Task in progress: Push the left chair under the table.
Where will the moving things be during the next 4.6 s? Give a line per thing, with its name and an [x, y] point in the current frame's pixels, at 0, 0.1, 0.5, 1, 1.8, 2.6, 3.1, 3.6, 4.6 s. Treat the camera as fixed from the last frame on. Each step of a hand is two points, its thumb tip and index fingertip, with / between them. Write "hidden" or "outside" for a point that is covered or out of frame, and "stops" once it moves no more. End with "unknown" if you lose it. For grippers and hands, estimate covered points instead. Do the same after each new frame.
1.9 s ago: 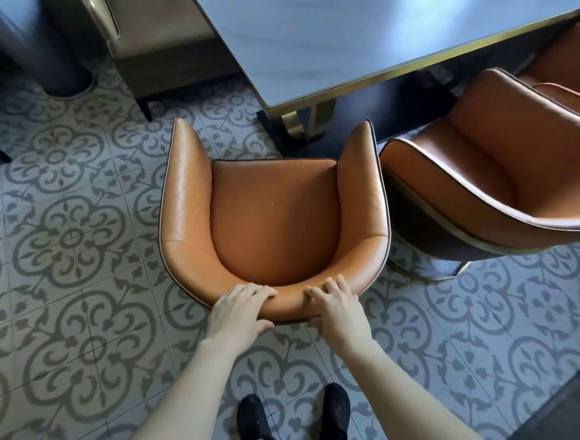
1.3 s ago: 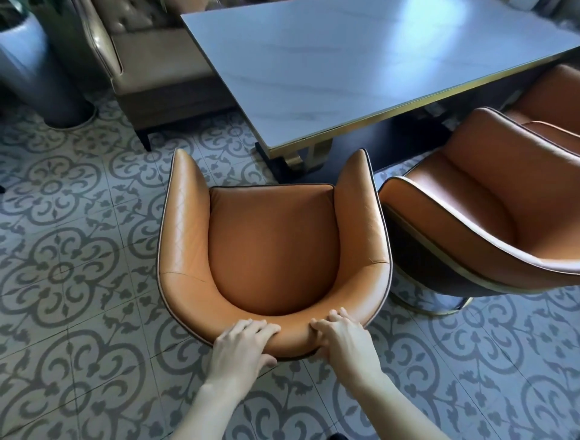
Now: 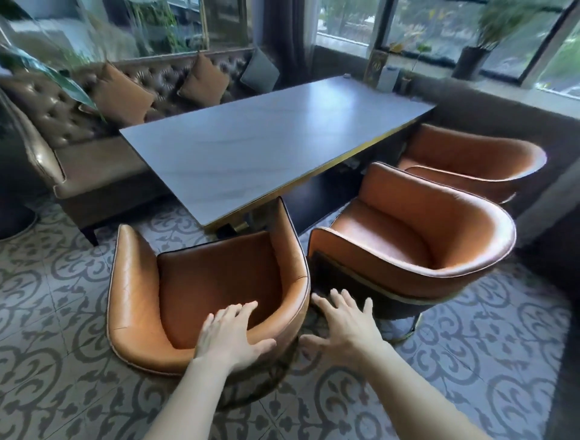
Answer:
orange leather armchair: [408, 240] [408, 240] [408, 240] [408, 240] [408, 240] [400, 239] [387, 229] [367, 215] [356, 217]
left hand: [275, 336]/[256, 297] [301, 329]/[278, 286] [430, 281]/[396, 240] [467, 212]/[440, 188] [509, 231]/[472, 218] [498, 259]/[485, 241] unknown
right hand: [300, 335]/[314, 290] [330, 325]/[343, 280] [447, 282]/[450, 245] [478, 215]/[480, 192] [510, 228]/[486, 208] [512, 254]/[492, 239] [484, 239]/[468, 227] [447, 220]/[436, 210] [491, 172]/[472, 163]

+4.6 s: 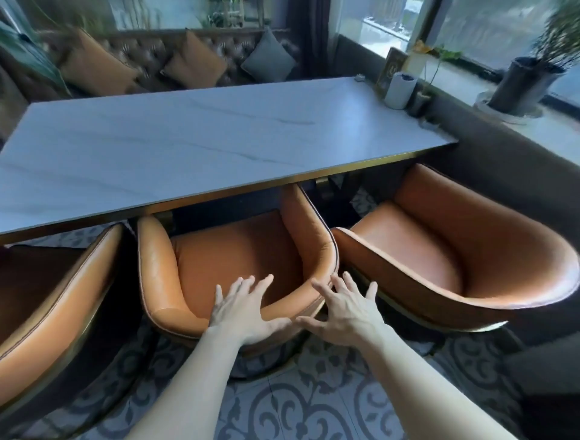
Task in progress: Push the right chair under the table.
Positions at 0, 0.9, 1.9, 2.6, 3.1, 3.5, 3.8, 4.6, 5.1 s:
left hand: [290, 315]/[270, 272] [493, 251]/[460, 212] [571, 282]/[521, 253] [546, 305]/[525, 282] [550, 302]/[529, 280] unknown
right hand: [296, 316]/[313, 275] [513, 248]/[509, 216] [571, 281]/[538, 250] [569, 298]/[543, 276] [572, 296]/[544, 275] [566, 295]/[545, 278] outside/[545, 265] outside/[569, 289] [555, 292]/[533, 269]

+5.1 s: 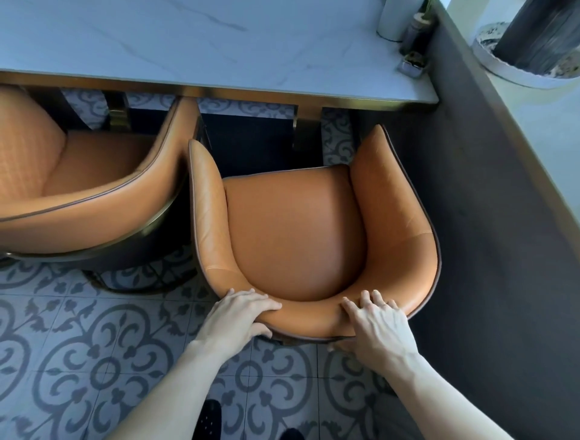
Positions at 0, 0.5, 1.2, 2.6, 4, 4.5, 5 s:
orange leather armchair: [305, 236] [309, 206] [306, 177] [312, 181] [300, 182] stops
left hand: [272, 330]/[282, 296] [280, 275]/[288, 248] [277, 223]/[284, 202] [323, 232]/[319, 203] [283, 224]/[289, 195] [285, 224]/[287, 193] [314, 208]/[296, 174]
right hand: [331, 340]/[347, 298] [329, 287]/[346, 248] [319, 233]/[336, 203] [370, 233]/[365, 204] [336, 235]/[331, 203] [336, 234]/[334, 201] [340, 215]/[350, 179]

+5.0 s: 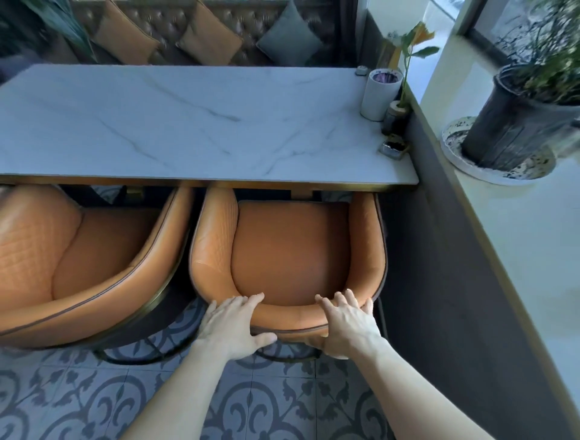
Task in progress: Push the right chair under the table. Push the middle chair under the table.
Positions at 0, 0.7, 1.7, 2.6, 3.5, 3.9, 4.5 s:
orange leather armchair: [95, 263] [95, 263] [95, 263] [94, 264] [98, 252] [93, 251] [80, 246]
left hand: [277, 332]/[263, 289] [80, 397]/[88, 313] outside outside outside outside outside
right hand: [304, 336]/[318, 290] [155, 389]/[203, 319] outside/[4, 289] outside/[13, 305] outside/[29, 277] outside/[22, 276] outside

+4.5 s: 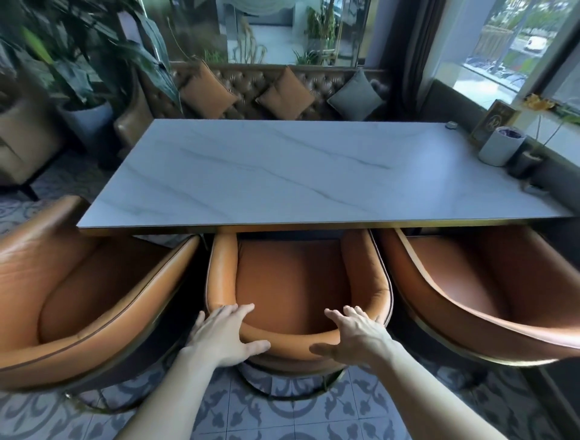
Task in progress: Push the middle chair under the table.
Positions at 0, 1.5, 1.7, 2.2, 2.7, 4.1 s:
orange leather armchair: [95, 295] [95, 295] [95, 295] [95, 295] [88, 301] [115, 313]
left hand: [270, 340]/[252, 299] outside outside outside outside outside/[4, 354]
right hand: [311, 347]/[327, 307] outside outside outside outside [19, 394]/[38, 359]

